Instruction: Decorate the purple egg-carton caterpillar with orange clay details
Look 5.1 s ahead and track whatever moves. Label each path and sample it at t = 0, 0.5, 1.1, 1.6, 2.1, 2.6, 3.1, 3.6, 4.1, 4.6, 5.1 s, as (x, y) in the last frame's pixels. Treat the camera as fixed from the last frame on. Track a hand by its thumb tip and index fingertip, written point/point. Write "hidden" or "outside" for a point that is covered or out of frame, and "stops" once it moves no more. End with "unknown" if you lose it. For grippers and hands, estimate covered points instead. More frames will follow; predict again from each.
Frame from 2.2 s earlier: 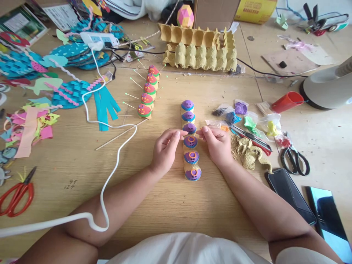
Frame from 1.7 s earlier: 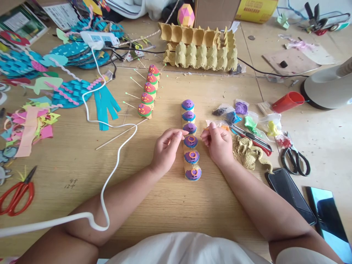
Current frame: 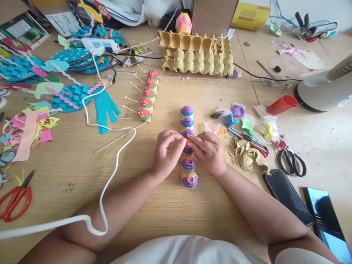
thin orange clay strip: (187, 138) (186, 141) (187, 139) (190, 132) (190, 132) (195, 140) (194, 140) (194, 141) (193, 141) (198, 141) (197, 141)
left hand: (184, 139)/(184, 142) (183, 139)/(183, 142) (180, 137)/(184, 138) (179, 135)/(183, 135) (180, 137)/(184, 135) (190, 141)/(191, 136) (192, 142)/(192, 140) (190, 140)/(191, 142) (188, 139)/(191, 141) (195, 143)/(195, 142) (194, 141)/(195, 142)
right hand: (188, 143)/(183, 137) (186, 145)/(183, 134) (190, 140)/(191, 147) (199, 130)/(197, 137) (202, 129)/(201, 137) (198, 141)/(198, 140) (196, 143)/(194, 142) (193, 145)/(191, 140) (195, 143)/(195, 144) (197, 142)/(196, 146) (197, 142)/(197, 147)

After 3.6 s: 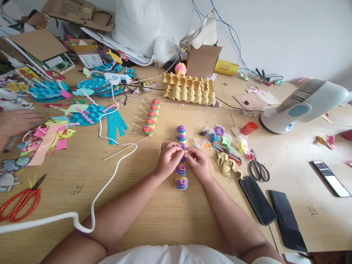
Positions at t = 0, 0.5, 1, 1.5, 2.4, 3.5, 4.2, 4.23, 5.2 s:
left hand: (183, 150)/(183, 152) (181, 149)/(183, 151) (186, 152)/(186, 152) (186, 151)/(187, 152) (189, 155)/(188, 153) (183, 150)/(185, 151) stops
right hand: (185, 154)/(184, 150) (186, 152)/(186, 154) (188, 152)/(187, 155) (188, 151)/(187, 156) (190, 151)/(188, 157) (188, 152)/(186, 147) (186, 153)/(185, 155) (186, 153)/(186, 155) (185, 155)/(185, 147)

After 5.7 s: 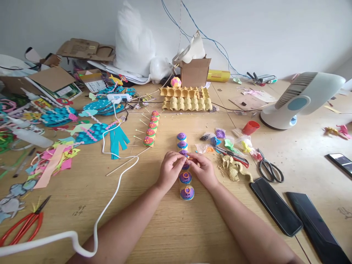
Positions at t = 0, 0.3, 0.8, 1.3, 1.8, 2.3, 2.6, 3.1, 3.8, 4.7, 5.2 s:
left hand: (185, 158)/(185, 160) (184, 158)/(185, 161) (176, 154)/(183, 157) (177, 155)/(183, 158) (177, 154)/(183, 158) (177, 154)/(183, 158) (177, 154)/(183, 157) (179, 156)/(184, 158) (190, 162)/(190, 161) (184, 158)/(184, 162) (182, 157)/(186, 158)
right hand: (186, 162)/(185, 155) (187, 161)/(183, 159) (189, 160)/(188, 163) (191, 156)/(191, 166) (190, 157)/(189, 165) (191, 156)/(191, 163) (189, 157)/(189, 157) (191, 156)/(189, 169) (191, 158)/(190, 172) (187, 161)/(186, 162) (193, 156)/(191, 168)

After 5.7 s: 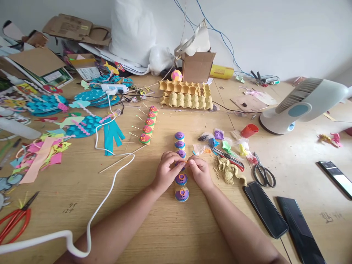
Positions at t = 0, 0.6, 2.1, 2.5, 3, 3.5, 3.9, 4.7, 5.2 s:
purple egg-carton caterpillar: (181, 166) (181, 166) (181, 166) (181, 166) (181, 166) (181, 164) (181, 167) (181, 176) (181, 176)
thin orange clay strip: (186, 162) (185, 160) (184, 159) (184, 161) (185, 160) (183, 154) (182, 154) (182, 159) (182, 161)
left hand: (184, 162)/(185, 163) (183, 160)/(183, 161) (182, 159)/(182, 160) (179, 158)/(182, 161) (184, 162)/(184, 158) (172, 155)/(175, 148) (173, 156)/(176, 147) (177, 156)/(180, 156) (181, 159)/(181, 162)
right hand: (189, 160)/(185, 169) (185, 160)/(185, 162) (185, 160)/(185, 163) (189, 158)/(187, 165) (186, 161)/(185, 161) (190, 157)/(187, 158) (187, 158)/(184, 160) (185, 161)/(183, 161) (184, 162)/(182, 161)

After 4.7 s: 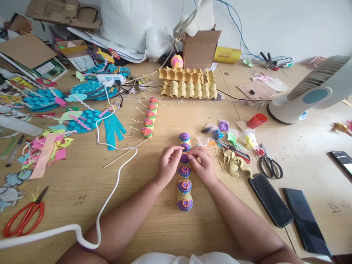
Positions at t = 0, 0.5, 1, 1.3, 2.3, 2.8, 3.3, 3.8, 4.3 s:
left hand: (181, 150)/(184, 149) (184, 153)/(185, 156) (184, 153)/(184, 157) (182, 151)/(183, 158) (182, 154)/(185, 153) (186, 155)/(186, 152) stops

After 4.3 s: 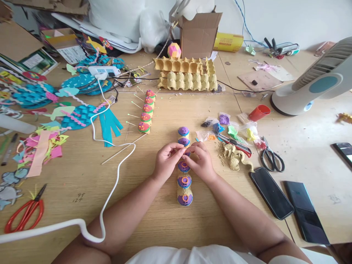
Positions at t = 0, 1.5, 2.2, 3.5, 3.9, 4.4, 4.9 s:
right hand: (183, 154)/(185, 154) (191, 147)/(189, 151) (189, 148)/(189, 150) (188, 150)/(188, 152) stops

